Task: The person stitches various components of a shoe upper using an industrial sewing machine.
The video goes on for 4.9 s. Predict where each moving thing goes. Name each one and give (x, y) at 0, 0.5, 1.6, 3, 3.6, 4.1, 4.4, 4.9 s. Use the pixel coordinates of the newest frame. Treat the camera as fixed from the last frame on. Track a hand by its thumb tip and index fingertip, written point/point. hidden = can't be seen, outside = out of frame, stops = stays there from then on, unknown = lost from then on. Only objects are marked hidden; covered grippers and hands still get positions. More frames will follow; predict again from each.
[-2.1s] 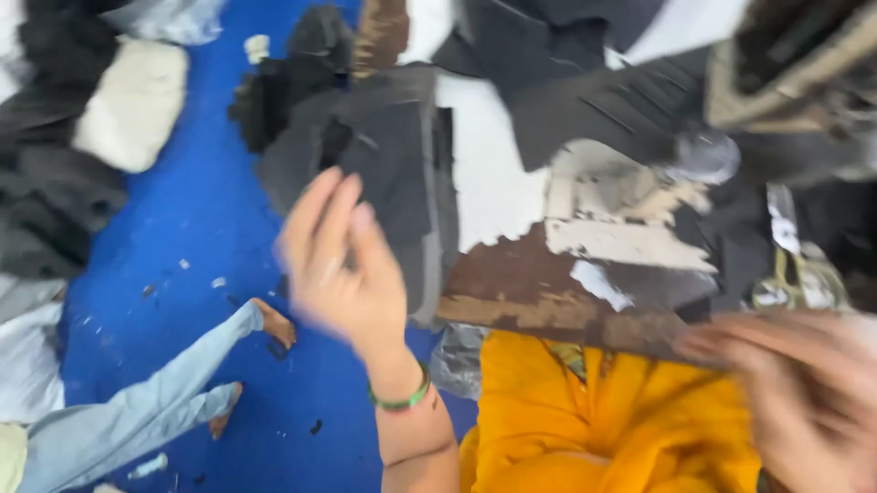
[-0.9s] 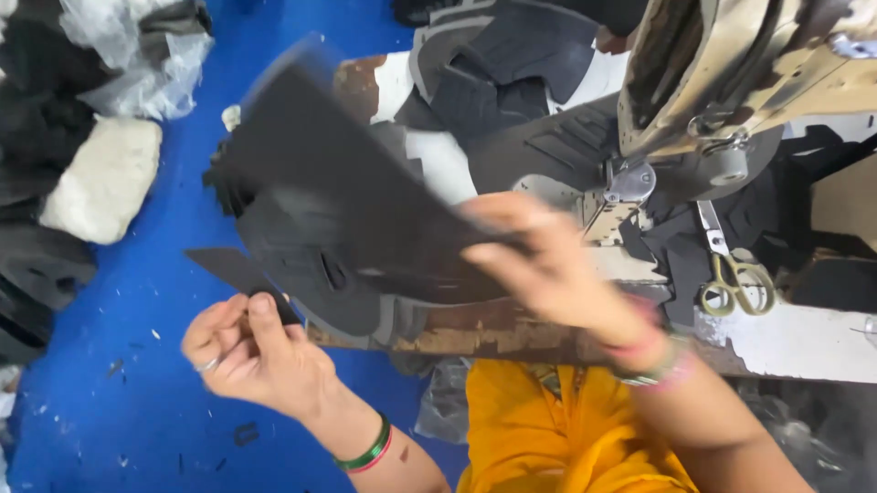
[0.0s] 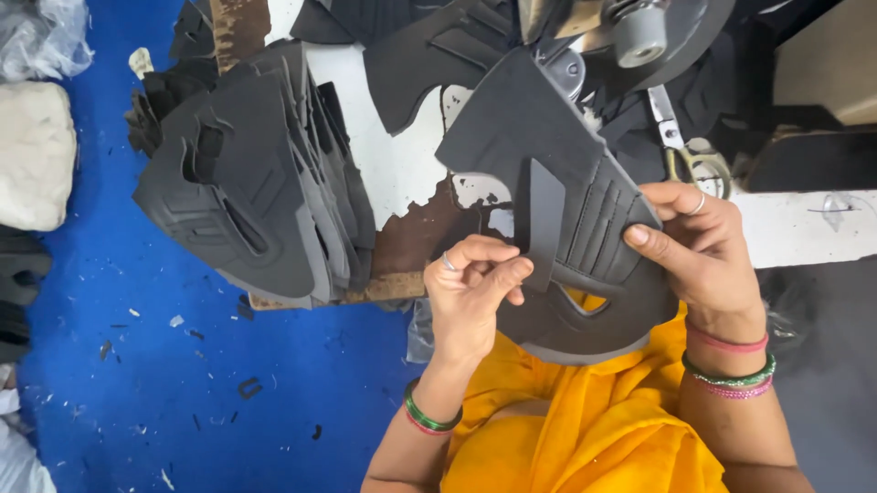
dark grey shoe upper: (569, 233) (552, 248) (541, 254) (566, 269) (529, 158) (528, 135) stops
narrow dark grey strip: (544, 222) (556, 232) (574, 235) (590, 249) (579, 112) (557, 101) (562, 88) (559, 76)
left hand: (524, 265)/(514, 252) (527, 277)/(519, 271) (514, 290)/(499, 258) (527, 286)/(524, 251) (519, 138)/(522, 110) (505, 118)/(507, 97) (507, 115)/(507, 94) (505, 102)/(506, 85)
right hand: (634, 234)/(630, 196) (610, 258)/(598, 195) (575, 254)/(619, 219) (624, 273)/(647, 245) (614, 142)/(633, 119) (596, 124)/(630, 78) (597, 113)/(615, 81) (596, 99)/(617, 56)

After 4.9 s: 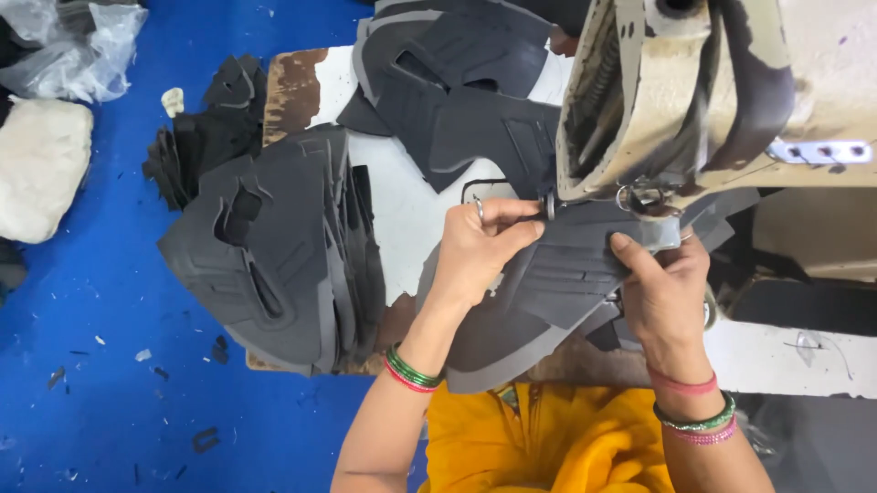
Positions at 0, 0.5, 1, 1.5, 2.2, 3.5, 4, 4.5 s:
dark grey shoe upper: (559, 267) (554, 268) (544, 244) (540, 229) (541, 214) (556, 228) (565, 228) (568, 227)
left hand: (539, 226)/(540, 209) (533, 218)/(535, 201) (534, 185)/(548, 172) (510, 231)/(470, 193) (559, 229)/(534, 185) (567, 234)/(541, 188) (526, 214)/(553, 191) (573, 242)/(564, 193)
right hand: (619, 238)/(642, 206) (612, 240)/(635, 215) (580, 260)/(604, 235) (568, 264)/(574, 254) unknown

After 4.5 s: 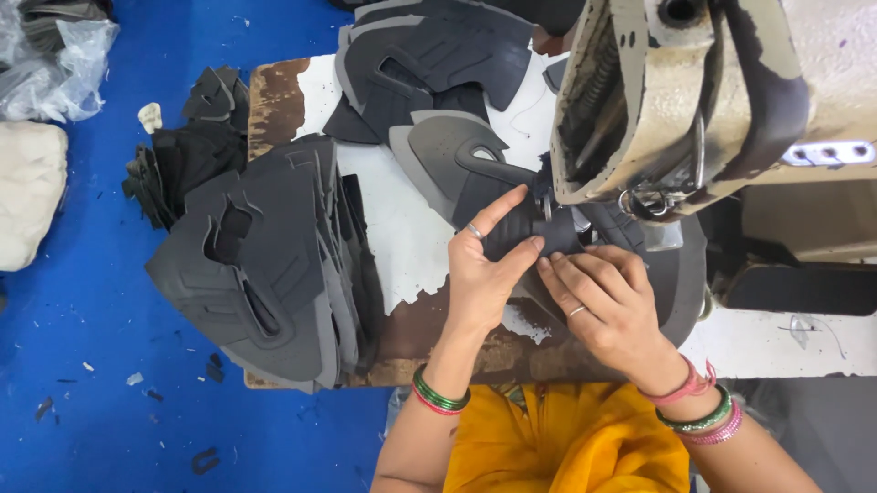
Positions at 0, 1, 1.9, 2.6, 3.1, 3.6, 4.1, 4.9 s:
dark grey shoe upper: (681, 281) (681, 281) (681, 281) (681, 281) (422, 162) (445, 206) (439, 101) (567, 104)
dark grey shoe upper: (534, 226) (527, 201) (510, 169) (512, 282) (512, 282) (512, 282) (512, 282) (539, 301)
brass-handled scissors: (687, 290) (687, 290) (687, 290) (667, 279) (713, 344) (533, 348) (614, 352) (764, 278)
left hand: (539, 242)/(528, 192) (532, 236)/(526, 172) (537, 214)/(529, 142) outside/(547, 489) (429, 264)/(386, 236) (431, 277)/(410, 278) (458, 187)/(411, 135) (544, 251)/(534, 211)
right hand: (566, 303)/(545, 260) (569, 278)/(550, 246) (578, 262)/(557, 228) (662, 307)/(681, 276) (715, 394)/(693, 359) (610, 360)/(546, 357) (613, 407)/(615, 365) (573, 333)/(574, 295)

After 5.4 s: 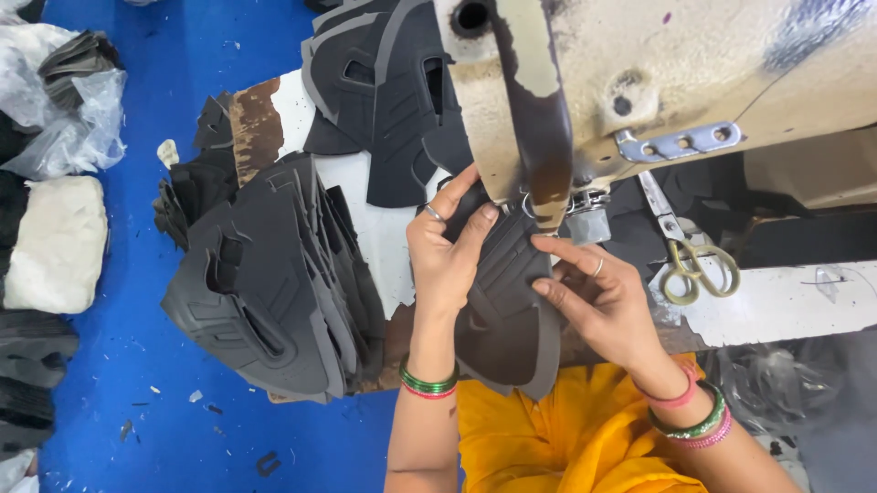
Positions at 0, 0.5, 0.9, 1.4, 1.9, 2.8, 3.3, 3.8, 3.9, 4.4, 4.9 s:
dark grey shoe upper: (507, 274) (509, 273) (524, 248) (524, 239) (532, 242) (555, 277) (564, 279) (558, 283) (555, 273) (573, 225) (524, 166)
left hand: (493, 209)/(479, 170) (491, 212)/(482, 180) (506, 266)/(493, 203) (509, 250)/(483, 187) (510, 259)/(489, 195) (504, 226)/(484, 154) (502, 215)/(483, 140) (501, 225)/(471, 151) (487, 220)/(430, 166) (420, 327)/(423, 306) (316, 322)/(252, 310)
right hand: (539, 291)/(537, 249) (550, 284)/(543, 249) (556, 304)/(532, 268) (568, 289)/(527, 257) (581, 290)/(530, 258) (718, 220)/(700, 201) unknown

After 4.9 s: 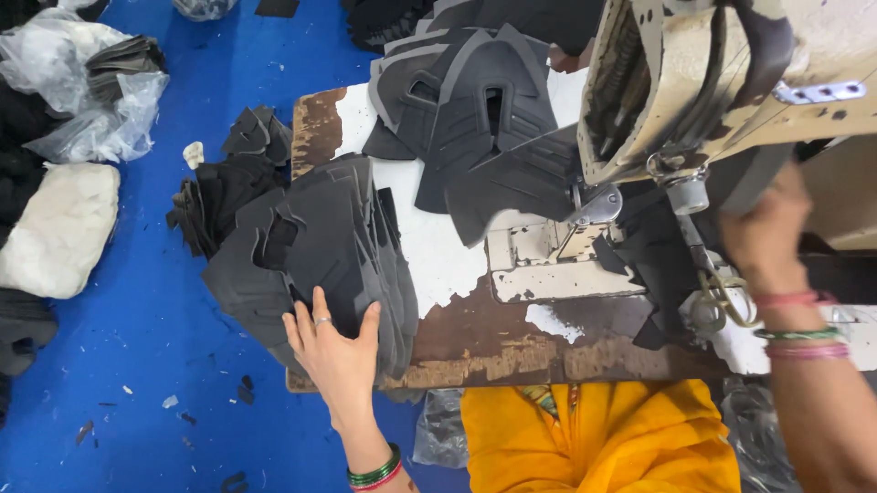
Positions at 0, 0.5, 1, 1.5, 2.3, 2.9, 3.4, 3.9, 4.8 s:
dark grey shoe upper: (603, 185) (570, 159) stops
dark grey shoe upper: (290, 274) (291, 295) (513, 275) (510, 263) (570, 310) (606, 332) (602, 336) (600, 318) (589, 331)
narrow dark grey strip: hidden hidden hidden (626, 305) (613, 317) (602, 326) (601, 323) (594, 302) (607, 306)
left hand: (377, 309)/(319, 289) (330, 300)/(267, 299) (535, 322)/(517, 291) (607, 349)/(611, 311) (515, 385)/(499, 362) (579, 357)/(575, 347) (580, 362)/(571, 347) (581, 361)/(544, 317) (556, 354)/(548, 326)
right hand: (731, 189)/(731, 181) (640, 284)/(645, 264) (615, 268)/(624, 248) (655, 343)/(636, 321) (636, 348)/(635, 317) (653, 334)/(634, 291) (645, 347)/(626, 302) (623, 343)/(607, 290) (607, 338)/(627, 288)

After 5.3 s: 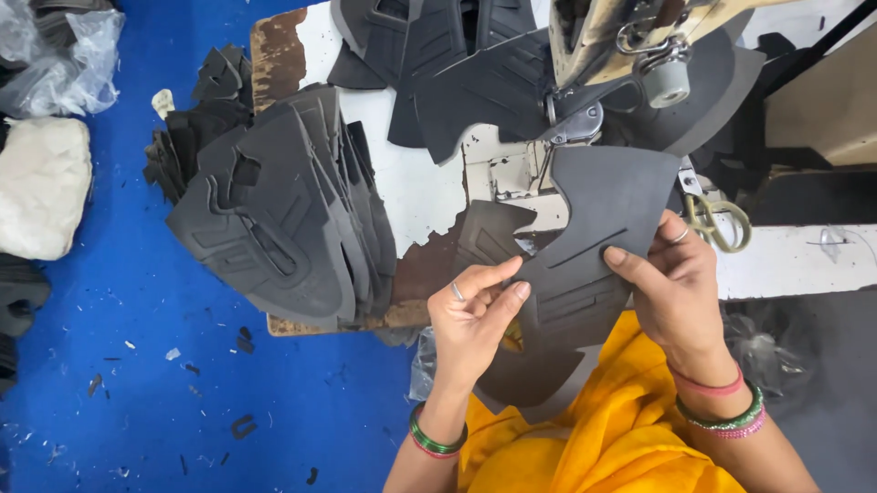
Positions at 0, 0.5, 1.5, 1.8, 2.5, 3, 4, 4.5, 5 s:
dark grey shoe upper: (569, 281) (568, 283) (574, 280) (573, 284) (577, 291) (571, 293) (562, 187) (561, 188) (551, 183)
narrow dark grey strip: (575, 246) (573, 249) (584, 249) (585, 252) (589, 261) (596, 257) (577, 133) (573, 139) hidden
left hand: (523, 291)/(515, 263) (521, 292)/(515, 262) (529, 291)/(524, 261) (530, 294)/(528, 265) (529, 296)/(531, 268) (538, 282)/(545, 262) (533, 153)/(534, 136) (531, 151)/(530, 134) (527, 132)/(535, 117)
right hand: (613, 252)/(623, 214) (611, 260)/(621, 223) (623, 262)/(632, 223) (624, 264)/(633, 224) (624, 276)/(638, 242) (639, 278)/(662, 249) (619, 153)/(641, 130) (625, 148)/(638, 123) (605, 173)/(629, 141)

